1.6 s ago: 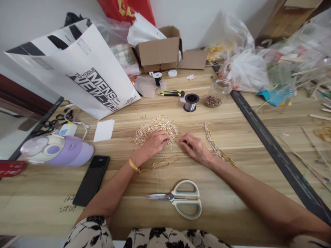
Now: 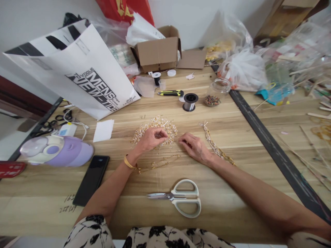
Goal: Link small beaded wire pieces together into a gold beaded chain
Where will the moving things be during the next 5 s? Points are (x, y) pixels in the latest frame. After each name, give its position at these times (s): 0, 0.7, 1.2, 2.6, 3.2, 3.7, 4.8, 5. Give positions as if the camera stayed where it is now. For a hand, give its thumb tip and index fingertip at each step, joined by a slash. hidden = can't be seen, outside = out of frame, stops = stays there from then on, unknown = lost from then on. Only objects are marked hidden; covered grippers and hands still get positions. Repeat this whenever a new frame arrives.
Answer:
left hand: (167, 139)/(168, 139) (173, 146)/(175, 145) (174, 145)/(176, 147) (180, 155)/(178, 157) (178, 156)/(177, 159) (178, 156)/(177, 158) (173, 150)/(173, 149) (173, 150)/(173, 149)
right hand: (181, 143)/(179, 144) (180, 145)/(177, 145) (180, 146)/(177, 146) (182, 142)/(180, 144) (182, 143)/(181, 144) (182, 142)/(180, 144) (179, 148)/(179, 151) (179, 148)/(179, 151)

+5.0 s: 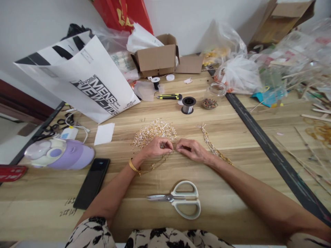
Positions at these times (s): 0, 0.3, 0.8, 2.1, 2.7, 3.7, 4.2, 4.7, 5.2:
left hand: (172, 151)/(172, 151) (172, 152)/(173, 152) (172, 152)/(173, 152) (179, 157)/(179, 158) (168, 155)/(174, 145) (168, 156)/(172, 144) (168, 146)/(172, 144) (163, 141)/(167, 141) (165, 142)/(168, 134)
right hand: (178, 150)/(178, 153) (178, 150)/(178, 153) (178, 150)/(178, 153) (181, 142)/(181, 144) (181, 141)/(181, 143) (175, 135)/(176, 137) (176, 134)/(177, 138) (178, 136)/(177, 137) (177, 137)/(176, 139)

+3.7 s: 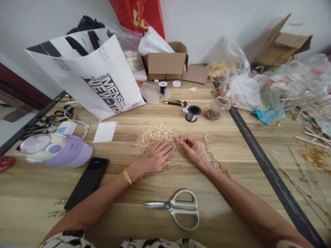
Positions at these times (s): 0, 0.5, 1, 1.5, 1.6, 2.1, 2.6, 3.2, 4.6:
left hand: (171, 163)/(176, 151) (172, 153)/(175, 150) (166, 147)/(170, 147) (169, 148)/(172, 140) (169, 150)/(172, 141) (166, 145)/(167, 146) (163, 146)/(163, 146) (164, 148)/(165, 148) (172, 156)/(170, 157)

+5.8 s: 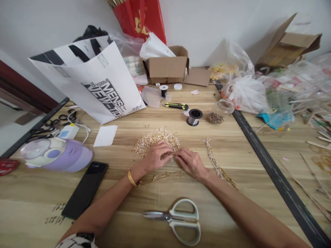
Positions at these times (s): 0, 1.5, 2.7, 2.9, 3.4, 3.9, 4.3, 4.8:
left hand: (174, 156)/(175, 155) (163, 154)/(163, 155) (166, 150)/(166, 152) (167, 149)/(166, 152) (167, 149)/(166, 152) (171, 155)/(169, 154) (173, 157)/(171, 155) (172, 156)/(172, 154)

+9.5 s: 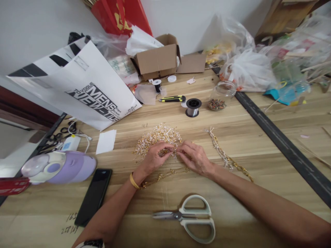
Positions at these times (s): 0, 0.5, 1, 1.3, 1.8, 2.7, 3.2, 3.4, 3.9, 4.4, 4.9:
left hand: (173, 152)/(175, 149) (173, 152)/(175, 149) (174, 153)/(176, 150) (174, 153)/(176, 151) (174, 153)/(175, 148) (172, 152)/(174, 146) (173, 153)/(175, 148) (173, 154)/(176, 148) (163, 146)/(165, 142) (167, 151)/(166, 154) (166, 150)/(165, 154)

